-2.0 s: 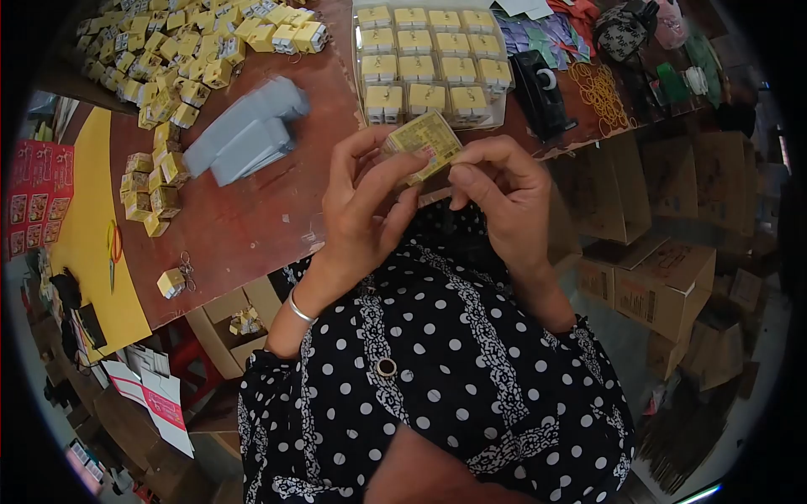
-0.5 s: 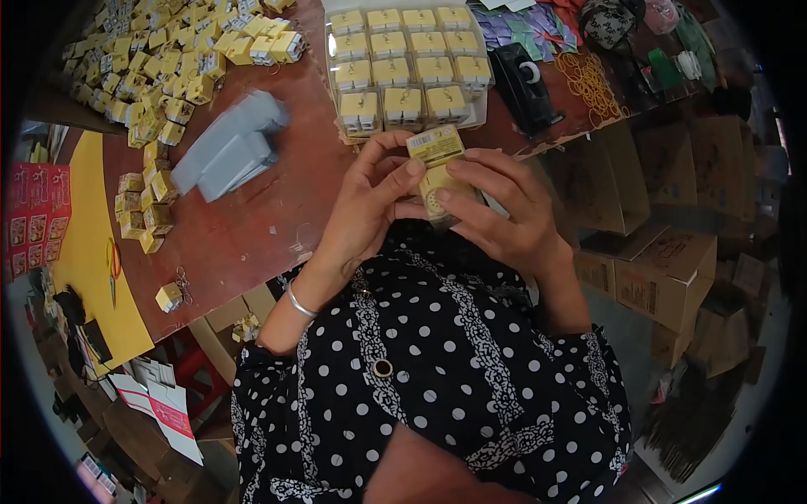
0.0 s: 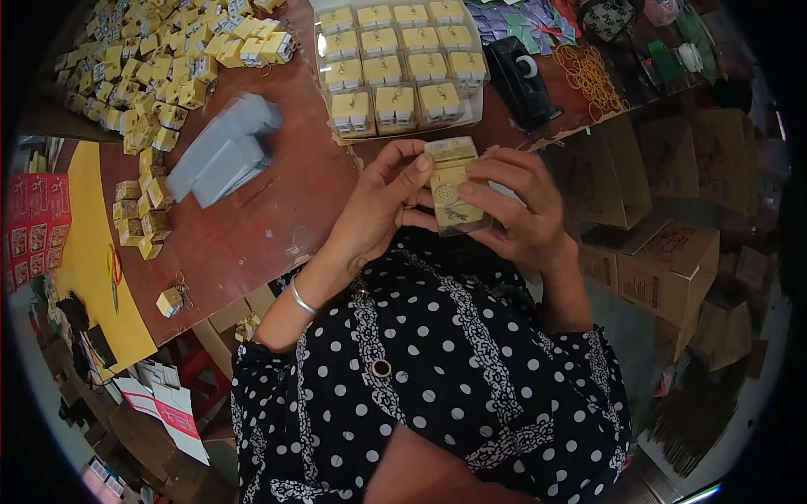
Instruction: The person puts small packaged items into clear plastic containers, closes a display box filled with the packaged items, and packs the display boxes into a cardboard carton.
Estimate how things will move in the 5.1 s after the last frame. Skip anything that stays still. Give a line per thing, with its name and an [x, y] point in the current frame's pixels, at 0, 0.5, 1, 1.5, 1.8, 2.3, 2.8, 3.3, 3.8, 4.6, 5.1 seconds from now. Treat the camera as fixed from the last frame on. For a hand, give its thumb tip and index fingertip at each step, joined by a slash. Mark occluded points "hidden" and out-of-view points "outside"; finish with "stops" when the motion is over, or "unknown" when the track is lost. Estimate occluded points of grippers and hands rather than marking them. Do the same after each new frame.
yellow keychain in clear plastic package: [456, 186] [514, 94] [495, 105] [465, 92] [461, 91] [455, 92] [468, 94] hidden hidden hidden hidden
yellow printed display box with white base: [398, 68] [398, 68] [398, 68] [398, 68] [398, 68] [398, 68] [400, 54] [399, 90] [392, 69] stops
left hand: [424, 158]/[430, 147] [430, 148]/[440, 108] [425, 147]/[438, 106] [421, 148]/[437, 102] [422, 143]/[434, 96] [426, 142]/[432, 93] outside [367, 89]/[341, 27] [367, 129]/[366, 70] stops
right hand: [467, 221]/[468, 186] [527, 114]/[550, 77] [511, 126]/[528, 90] [485, 114]/[483, 70] [483, 112]/[473, 65] [478, 127]/[472, 80] outside [441, 130]/[424, 32] [444, 117]/[410, 52] [456, 116]/[420, 65] [469, 112]/[425, 76]

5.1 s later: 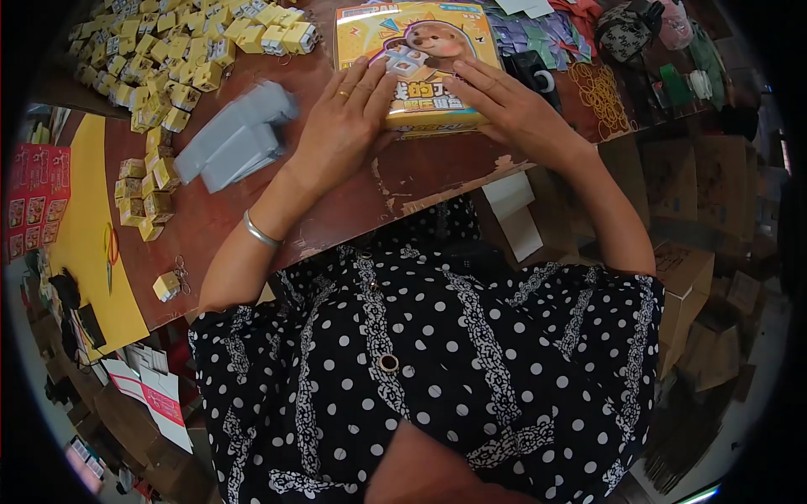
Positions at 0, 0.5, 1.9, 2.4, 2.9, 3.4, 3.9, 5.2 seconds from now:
left hand: [388, 132]/[392, 75] [374, 135]/[392, 79] [372, 146]/[386, 101] [371, 148]/[389, 113] [416, 134]/[429, 101] [399, 120]/[406, 76] [397, 120]/[404, 77] [391, 118]/[398, 80]
right hand: [487, 120]/[451, 82] [478, 126]/[454, 84] [418, 132]/[392, 89] [432, 124]/[401, 94] [451, 143]/[459, 83] [578, 109]/[571, 108] [584, 121]/[578, 125] [418, 134]/[412, 133]

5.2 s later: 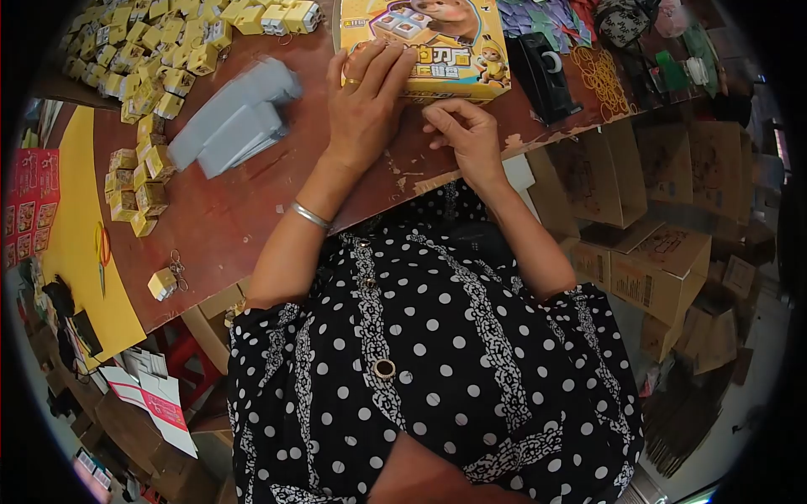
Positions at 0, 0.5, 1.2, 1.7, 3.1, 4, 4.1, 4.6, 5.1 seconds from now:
yellow printed display box with white base: [421, 40] [414, 42] [408, 43] [409, 40] outside [542, 192] [526, 187] [474, 171] [657, 202]
left hand: [403, 94]/[413, 54] [406, 93]/[412, 54] [403, 96]/[413, 54] [403, 96]/[413, 53] [323, 49]/[407, 19] unknown
right hand: [432, 110]/[425, 110] [424, 99]/[418, 101] [425, 98]/[441, 116] [426, 98]/[453, 113] [649, 84]/[605, 35] [686, 116]/[610, 46] [685, 101]/[599, 17] [757, 110]/outside [712, 231]/[683, 181]

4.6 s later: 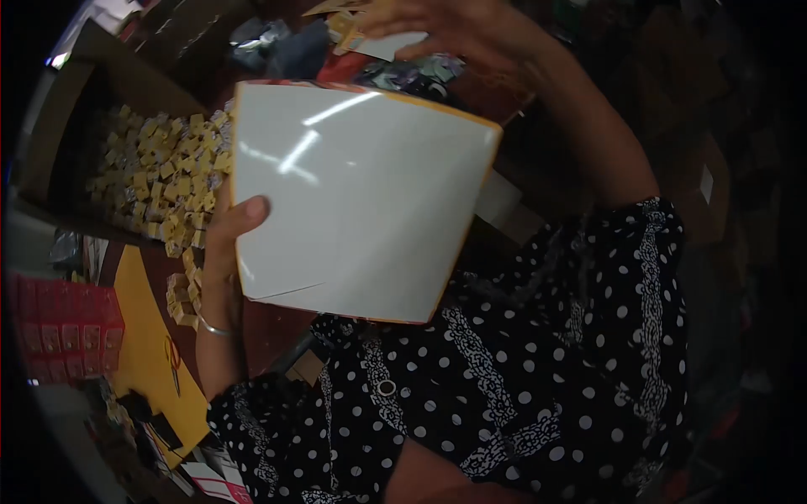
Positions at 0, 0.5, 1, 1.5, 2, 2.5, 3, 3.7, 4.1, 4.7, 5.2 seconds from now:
yellow printed display box with white base: [356, 202] [511, 127] [557, 219] [555, 218] [545, 218] [535, 221] [533, 225] [550, 233] stops
brown cardboard carton: [511, 195] [511, 195] [511, 195] [511, 195] [515, 198] [514, 201] [520, 199] [510, 218] [528, 223] [538, 238] [540, 233]
left hand: [265, 205]/[275, 155] [430, 87]/[435, 80] [505, 202]/[504, 198] [498, 237]/[506, 233] [491, 243]/[501, 233] [488, 246]/[503, 231] [493, 212]/[499, 195] [446, 197]/[438, 185] [471, 208]/[460, 192] [509, 240]/[506, 218] [515, 238]/[509, 214]
right hand: outside/[364, 4] [600, 102]/[566, 91] [591, 224]/[573, 225] [583, 218]/[570, 225] [562, 220]/[576, 220] [554, 221]/[561, 227] [539, 233]/[547, 238] [569, 229]/[594, 226] [574, 268]/[573, 273] [543, 243]/[571, 258] [540, 241]/[575, 258]

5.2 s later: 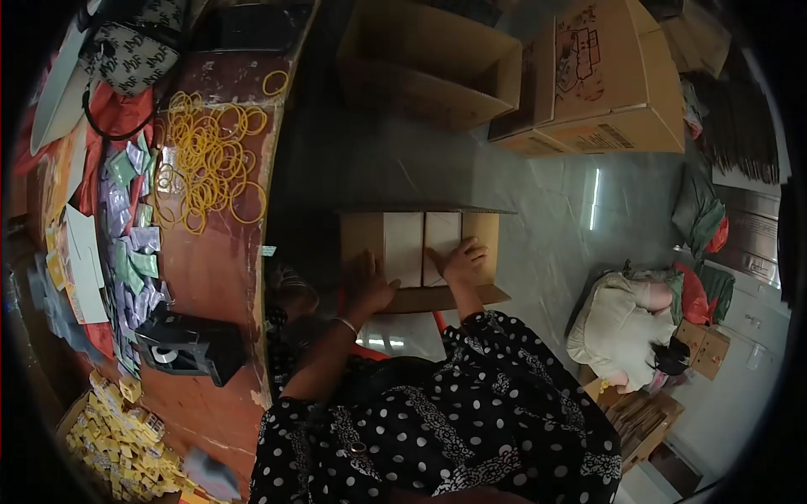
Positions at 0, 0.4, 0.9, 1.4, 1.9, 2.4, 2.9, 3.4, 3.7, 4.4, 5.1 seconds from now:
brown cardboard carton: [422, 256] [419, 259] [407, 261] [412, 274] [408, 385] stops
brown cardboard carton: [431, 66] [431, 66] [432, 72] [572, 194] [487, 306] [440, 314] [444, 355] [437, 380] [443, 356] [439, 367] [431, 371]
left hand: [396, 281]/[373, 252] [393, 284]/[374, 258] [392, 289]/[371, 266] [388, 300]/[367, 282] [390, 330]/[386, 303] [367, 346]/[366, 314] [375, 320]/[373, 315] [374, 321]/[373, 309] [388, 335]/[389, 322] [364, 397]/[357, 387] [357, 403]/[356, 390]
right hand: [428, 251]/[483, 242] [454, 86]/[463, 63] [444, 102]/[444, 102] [668, 277]/[671, 262] [611, 404]/[614, 389] [563, 363]/[565, 345] [531, 396]/[531, 383] [484, 407]/[472, 403] [484, 401]/[471, 398] [483, 390]/[480, 380] [475, 394]/[475, 383]

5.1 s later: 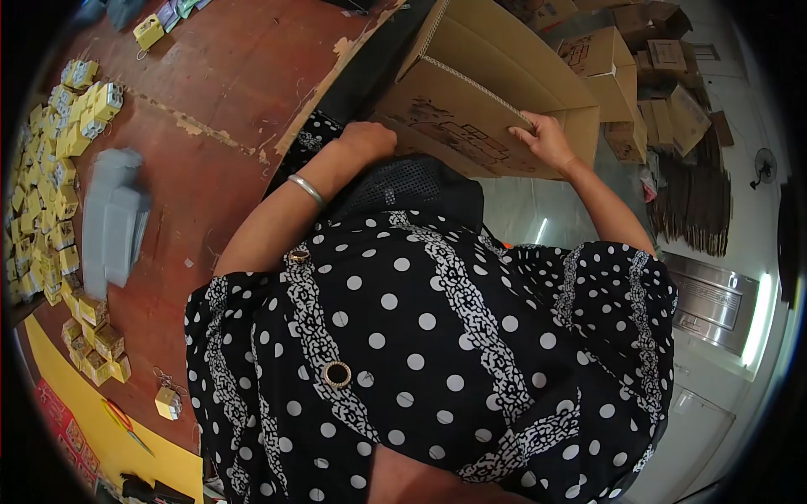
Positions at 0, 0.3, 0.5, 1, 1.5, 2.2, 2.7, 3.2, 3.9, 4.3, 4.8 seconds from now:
brown cardboard carton: [485, 98] [491, 94] [495, 93] [499, 89] [498, 87] [496, 90] [496, 91] [496, 91] [490, 92] [473, 77] [473, 77]
left hand: [385, 150]/[380, 150] [386, 148]/[380, 148] [385, 147]/[379, 148] [386, 149]/[375, 151] [385, 148]/[374, 150] [385, 148]/[376, 150] [385, 148]/[375, 150] [386, 148]/[375, 149] [389, 151]/[378, 150] [372, 143]/[366, 149] [300, 145]/[303, 124]
right hand: [514, 131]/[513, 124] [512, 131]/[512, 127] [512, 130]/[513, 124] [516, 120]/[513, 111] [519, 110]/[514, 102] [517, 115]/[512, 106] [517, 115]/[513, 106] [518, 115]/[513, 109] [509, 139]/[511, 134] [493, 72]/[477, 44] outside

